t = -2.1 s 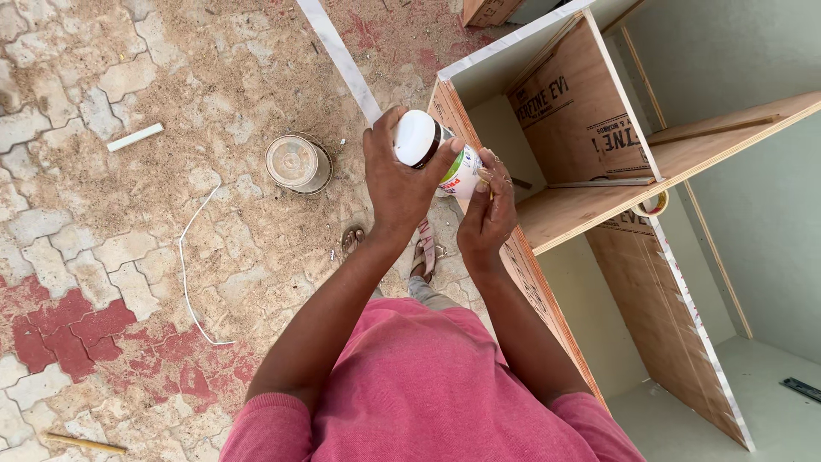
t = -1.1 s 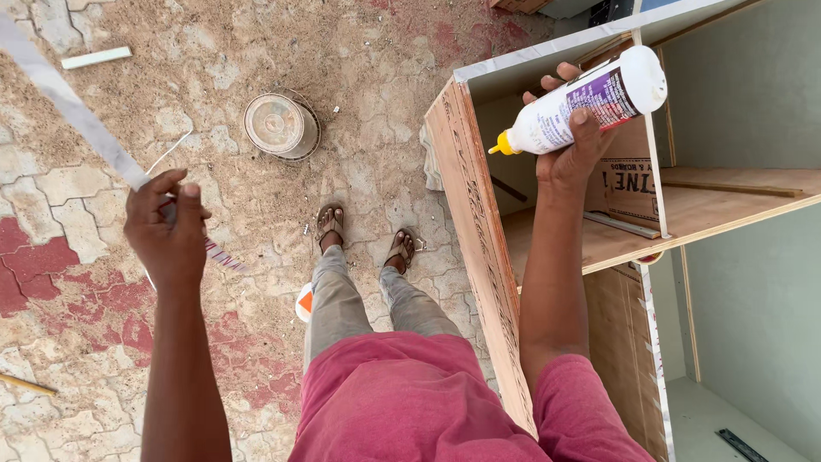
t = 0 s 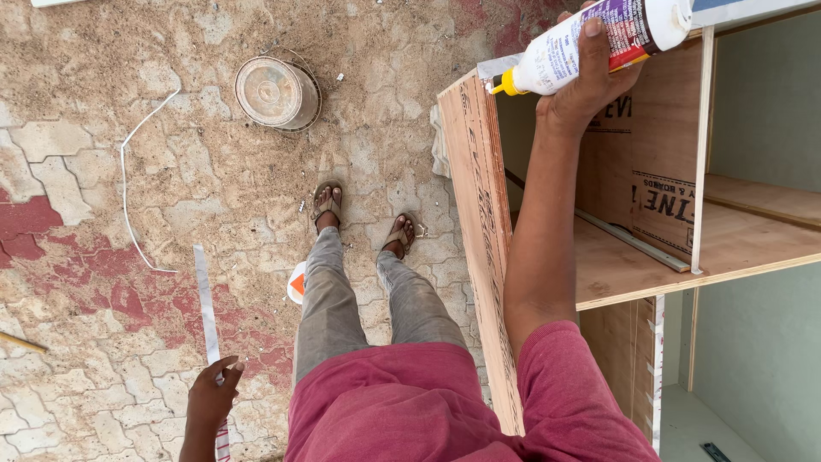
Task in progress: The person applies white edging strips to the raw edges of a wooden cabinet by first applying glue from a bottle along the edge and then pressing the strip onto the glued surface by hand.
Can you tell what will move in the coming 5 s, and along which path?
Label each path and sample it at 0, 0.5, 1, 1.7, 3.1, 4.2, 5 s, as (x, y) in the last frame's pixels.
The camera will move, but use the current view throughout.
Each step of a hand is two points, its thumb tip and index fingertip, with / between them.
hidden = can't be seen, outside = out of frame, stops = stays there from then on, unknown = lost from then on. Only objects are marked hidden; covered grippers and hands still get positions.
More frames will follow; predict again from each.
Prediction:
white glue bottle with yellow nozzle: (593, 42) (597, 86) (601, 139) (603, 211) (608, 345) (603, 436) outside
white edging strip with red lettering: (214, 362) (219, 350) (219, 336) (226, 326) (238, 288) (252, 230) (293, 266)
left hand: (242, 364)/(234, 360) (245, 354)/(238, 348) (244, 345)/(238, 339) (251, 334)/(244, 325) (258, 305)/(252, 293) (259, 259)/(260, 239) (293, 288)/(299, 273)
right hand: (594, 27)/(623, 7) (595, 71)/(624, 56) (603, 127)/(628, 116) (603, 202)/(625, 191) (609, 338)/(630, 334) (610, 430)/(624, 436) outside

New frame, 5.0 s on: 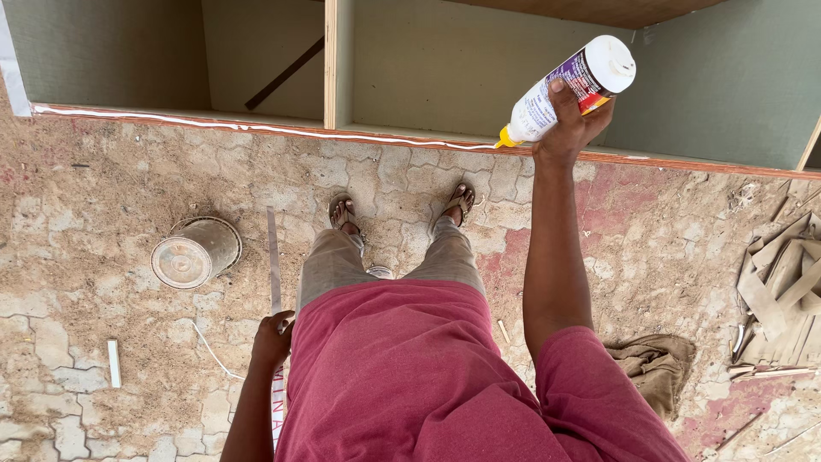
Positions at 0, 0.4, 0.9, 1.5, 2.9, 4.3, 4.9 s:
white glue bottle with yellow nozzle: (570, 91) (610, 101) (658, 113) (706, 120) (771, 141) (603, 195) (378, 282)
white edging strip with red lettering: (277, 313) (288, 313) (302, 309) (323, 307) (347, 297) (306, 303) (386, 253)
left hand: (296, 321)/(292, 309) (307, 322)/(301, 314) (317, 319)/(315, 310) (337, 319)/(335, 306) (358, 311)/(358, 302) (313, 317)/(313, 311) (393, 300)/(392, 260)
right hand: (556, 81)/(588, 65) (599, 89)/(629, 74) (649, 101)/(681, 88) (703, 108)/(731, 99) (771, 131)/(800, 131) (653, 190)/(599, 170) (415, 265)/(408, 273)

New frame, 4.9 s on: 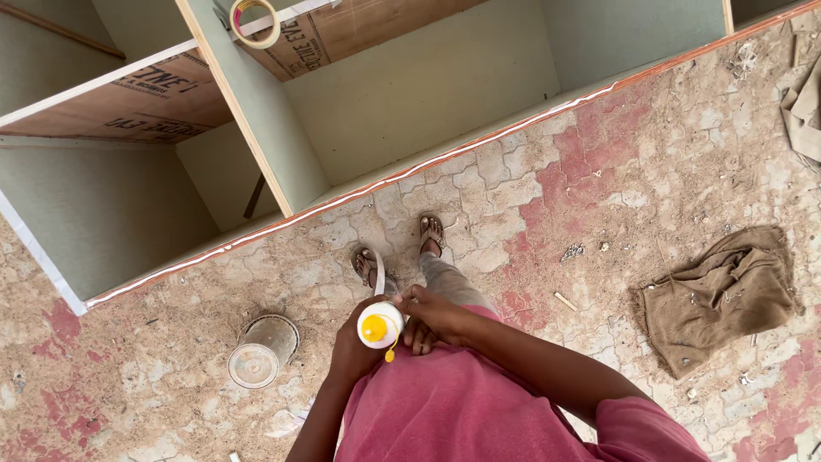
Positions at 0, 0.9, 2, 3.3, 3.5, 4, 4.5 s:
white glue bottle with yellow nozzle: (378, 326) (405, 334) (346, 365) (260, 408) (237, 412) (207, 429) (196, 437)
white edging strip with red lettering: (377, 298) (406, 293) (342, 328) (254, 377) (232, 382) (199, 397) (191, 406)
left hand: (400, 335)/(385, 301) (417, 327)/(414, 300) (364, 372)/(353, 338) (279, 416)/(263, 381) (261, 422)/(241, 386) (226, 438)/(210, 400) (223, 446)/(203, 409)
right hand: (399, 299)/(401, 307) (541, 143)/(584, 101) (430, 208)/(445, 172) (325, 248)/(329, 215) (335, 222)/(361, 189) (330, 222)/(354, 185) (269, 247)/(290, 212)

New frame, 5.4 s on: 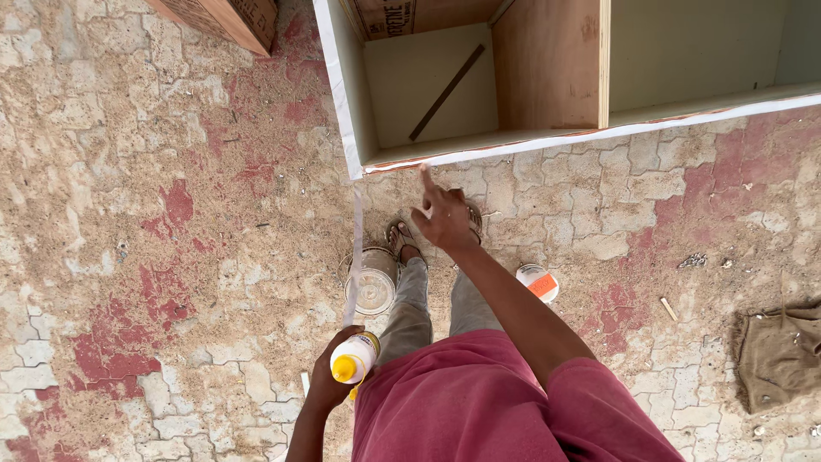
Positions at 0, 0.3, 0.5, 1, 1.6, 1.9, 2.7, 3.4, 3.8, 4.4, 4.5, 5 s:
white glue bottle with yellow nozzle: (354, 357) (349, 364) (347, 365) (338, 374) (341, 367) (341, 368) (346, 360) (358, 344) (376, 334) (438, 314) (441, 312) (445, 308)
white edging strip with red lettering: (348, 323) (343, 329) (339, 331) (330, 342) (330, 335) (330, 335) (338, 329) (354, 312) (374, 302) (439, 279) (441, 277) (445, 273)
left hand: (380, 371)/(359, 329) (375, 376)/(355, 335) (372, 377)/(350, 336) (367, 384)/(344, 343) (368, 379)/(344, 339) (368, 380)/(344, 340) (373, 375)/(352, 333) (382, 362)/(364, 317) (402, 352)/(385, 308) (460, 331)/(446, 288) (462, 328)/(447, 284) (464, 324)/(452, 282)
right hand: (415, 209)/(427, 163) (416, 192)/(437, 148) (396, 209)/(400, 167) (382, 217)/(372, 173) (375, 206)/(367, 159) (386, 201)/(369, 165) (415, 199)/(396, 159) (555, 169)/(569, 122) (540, 179)/(532, 141) (623, 162)/(609, 125) (609, 164)/(597, 128) (677, 155)/(669, 113)

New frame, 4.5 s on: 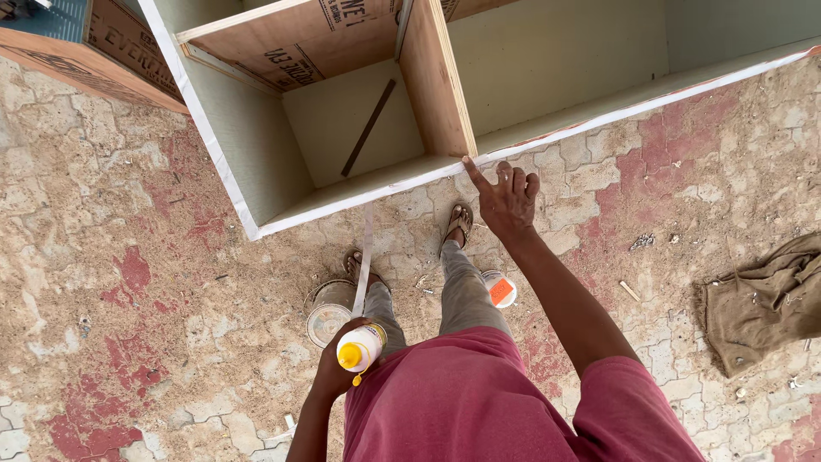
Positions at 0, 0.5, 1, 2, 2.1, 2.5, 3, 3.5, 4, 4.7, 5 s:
white glue bottle with yellow nozzle: (361, 348) (363, 344) (383, 338) (471, 302) (472, 301) (468, 293) (503, 274) (573, 255) (594, 239) (609, 236) (608, 233)
white edging strip with red lettering: (357, 314) (360, 310) (379, 304) (473, 264) (475, 264) (471, 256) (508, 235) (578, 216) (601, 202) (617, 199) (618, 196)
left hand: (381, 360)/(365, 320) (383, 356)/(369, 317) (399, 352)/(389, 312) (489, 317)/(483, 272) (490, 312)/(486, 270) (481, 305)/(482, 265) (519, 282)/(518, 243) (590, 265)/(588, 225) (613, 248)/(611, 212) (629, 243)/(625, 207) (630, 240)/(625, 205)
right hand: (494, 184)/(472, 155) (552, 167)/(535, 131) (593, 155)/(589, 113) (616, 139)/(627, 93) (574, 168)/(569, 127) (676, 140)/(687, 89) (623, 143)/(613, 102) (707, 127)/(706, 83) (706, 126)/(696, 85) (763, 95)/(783, 47) (781, 104)/(815, 57)

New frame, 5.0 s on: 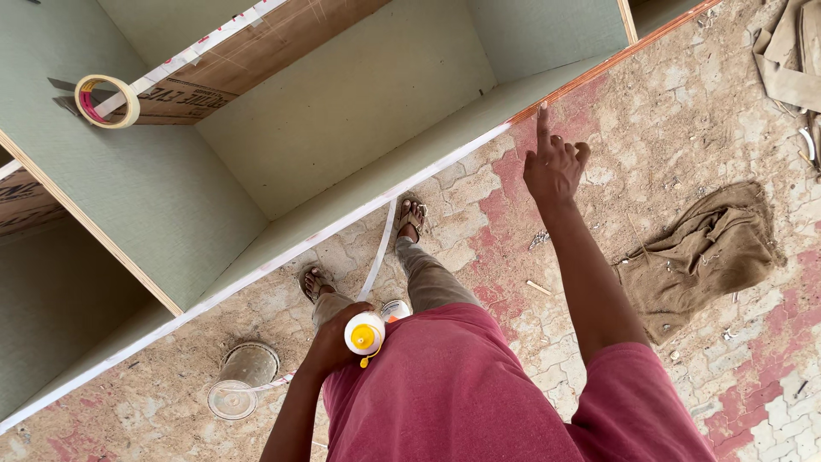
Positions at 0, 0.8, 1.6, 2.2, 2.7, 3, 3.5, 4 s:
white glue bottle with yellow nozzle: (364, 334) (370, 335) (401, 300) (391, 245) (278, 144) (285, 165) (276, 203) (276, 203)
white edging strip with red lettering: (361, 299) (363, 303) (382, 285) (336, 327) (337, 324) (351, 325) (319, 348) (249, 374)
left hand: (373, 346)/(369, 308) (378, 348)/(373, 308) (405, 327)/(398, 283) (353, 331)/(342, 291) (346, 325)/(340, 312) (358, 322)/(350, 304) (330, 347)/(319, 329) (192, 448)/(169, 426)
right hand: (527, 157)/(536, 111) (448, 199)/(436, 166) (435, 325)/(413, 236) (398, 280)/(378, 173) (296, 155)/(262, 140) (304, 170)/(271, 167) (277, 264)/(251, 254) (411, 265)/(383, 247)

